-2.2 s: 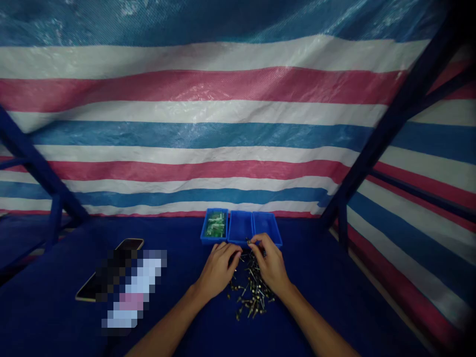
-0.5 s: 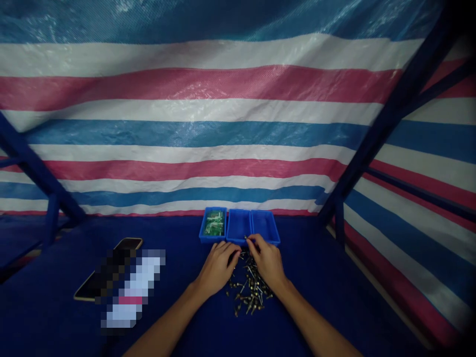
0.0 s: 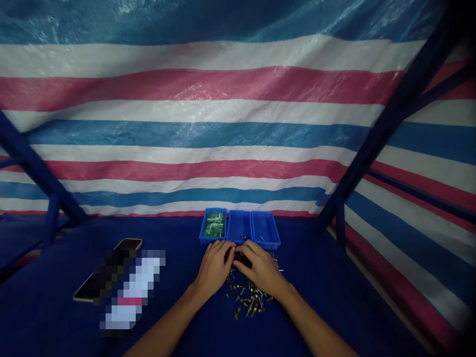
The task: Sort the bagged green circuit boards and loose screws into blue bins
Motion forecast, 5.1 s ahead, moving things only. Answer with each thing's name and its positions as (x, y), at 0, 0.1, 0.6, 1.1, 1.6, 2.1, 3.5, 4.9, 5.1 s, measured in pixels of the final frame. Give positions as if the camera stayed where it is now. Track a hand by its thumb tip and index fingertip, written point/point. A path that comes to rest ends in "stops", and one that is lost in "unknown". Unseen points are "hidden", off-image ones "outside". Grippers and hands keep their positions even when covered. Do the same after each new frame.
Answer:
right hand: (237, 261)/(234, 252) (235, 269)/(232, 251) (238, 265)/(236, 263) (238, 266)/(237, 264) (229, 289)/(227, 264) (238, 266)/(237, 263) (249, 247)/(244, 239) (246, 247)/(247, 251) (247, 247)/(244, 249)

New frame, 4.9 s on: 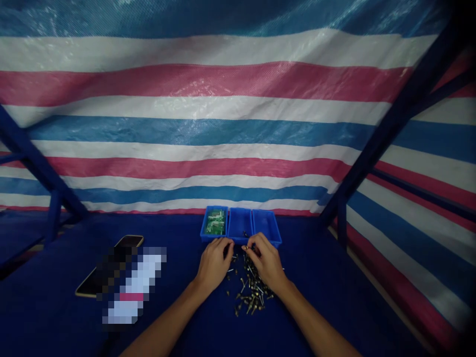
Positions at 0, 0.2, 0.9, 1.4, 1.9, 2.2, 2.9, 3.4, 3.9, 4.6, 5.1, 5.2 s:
small metal screw: (246, 246) (246, 246) (244, 238) (245, 242) (247, 239) (246, 238) (244, 239) (247, 237) (246, 236) hidden hidden hidden
right hand: (247, 247)/(248, 250) (248, 247)/(245, 249) (252, 245)/(241, 235) (248, 246)/(243, 244) (250, 243)/(246, 241) (252, 242)/(246, 239) (248, 245)/(242, 241) (253, 240)/(249, 237) (252, 240)/(250, 241) (234, 269)/(236, 256) (234, 272)/(239, 263) (237, 268)/(239, 263)

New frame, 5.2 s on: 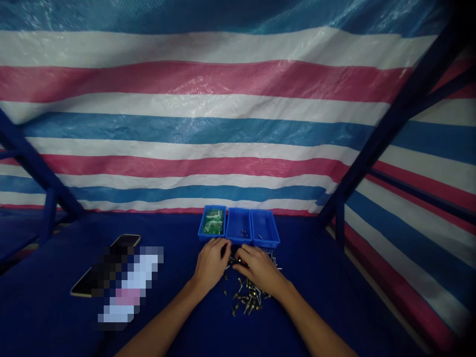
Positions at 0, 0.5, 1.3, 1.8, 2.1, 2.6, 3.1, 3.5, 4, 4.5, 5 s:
small metal screw: hidden hidden (240, 246) (241, 241) (242, 243) (246, 238) stops
right hand: (234, 267)/(237, 262) (237, 263)/(238, 260) (242, 249)/(241, 250) (246, 247)/(238, 242) (246, 246)/(242, 243) (250, 242)/(247, 239) (252, 241)/(249, 236) (251, 241)/(247, 234) stops

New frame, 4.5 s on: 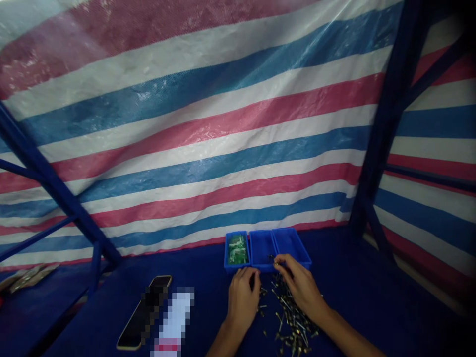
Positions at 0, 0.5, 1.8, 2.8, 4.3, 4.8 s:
right hand: (278, 265)/(274, 262) (280, 264)/(271, 258) (285, 260)/(277, 258) (284, 259)/(278, 251) (283, 259)/(277, 257) (281, 260)/(276, 259)

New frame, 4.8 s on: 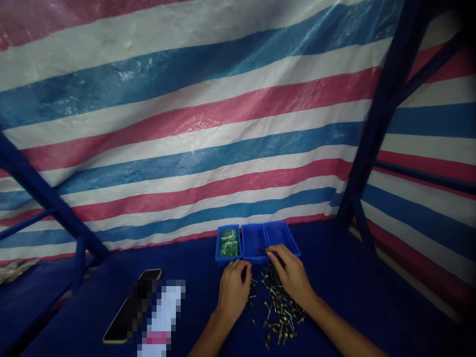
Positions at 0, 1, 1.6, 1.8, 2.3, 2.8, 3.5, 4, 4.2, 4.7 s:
right hand: (271, 254)/(266, 253) (269, 255)/(267, 256) (256, 281)/(259, 278) (254, 309)/(255, 284) (261, 280)/(259, 280) (260, 271)/(261, 271) (268, 260)/(261, 255) (267, 260)/(266, 259) (269, 258)/(262, 253) (266, 260)/(266, 260)

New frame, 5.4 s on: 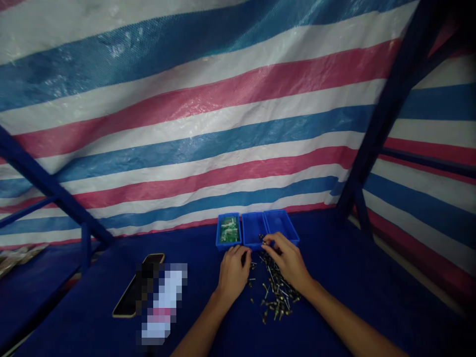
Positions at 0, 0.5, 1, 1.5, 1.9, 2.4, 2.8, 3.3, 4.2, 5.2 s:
small metal screw: hidden hidden hidden hidden hidden hidden hidden (263, 257) (265, 247) (261, 243)
right hand: (266, 245)/(263, 243) (266, 246)/(258, 243) (268, 243)/(265, 241) (269, 241)/(265, 239) (269, 242)/(264, 239) (263, 255)/(259, 254) (265, 253)/(262, 254) (266, 255)/(265, 255) (265, 246)/(266, 245) (267, 247)/(257, 241)

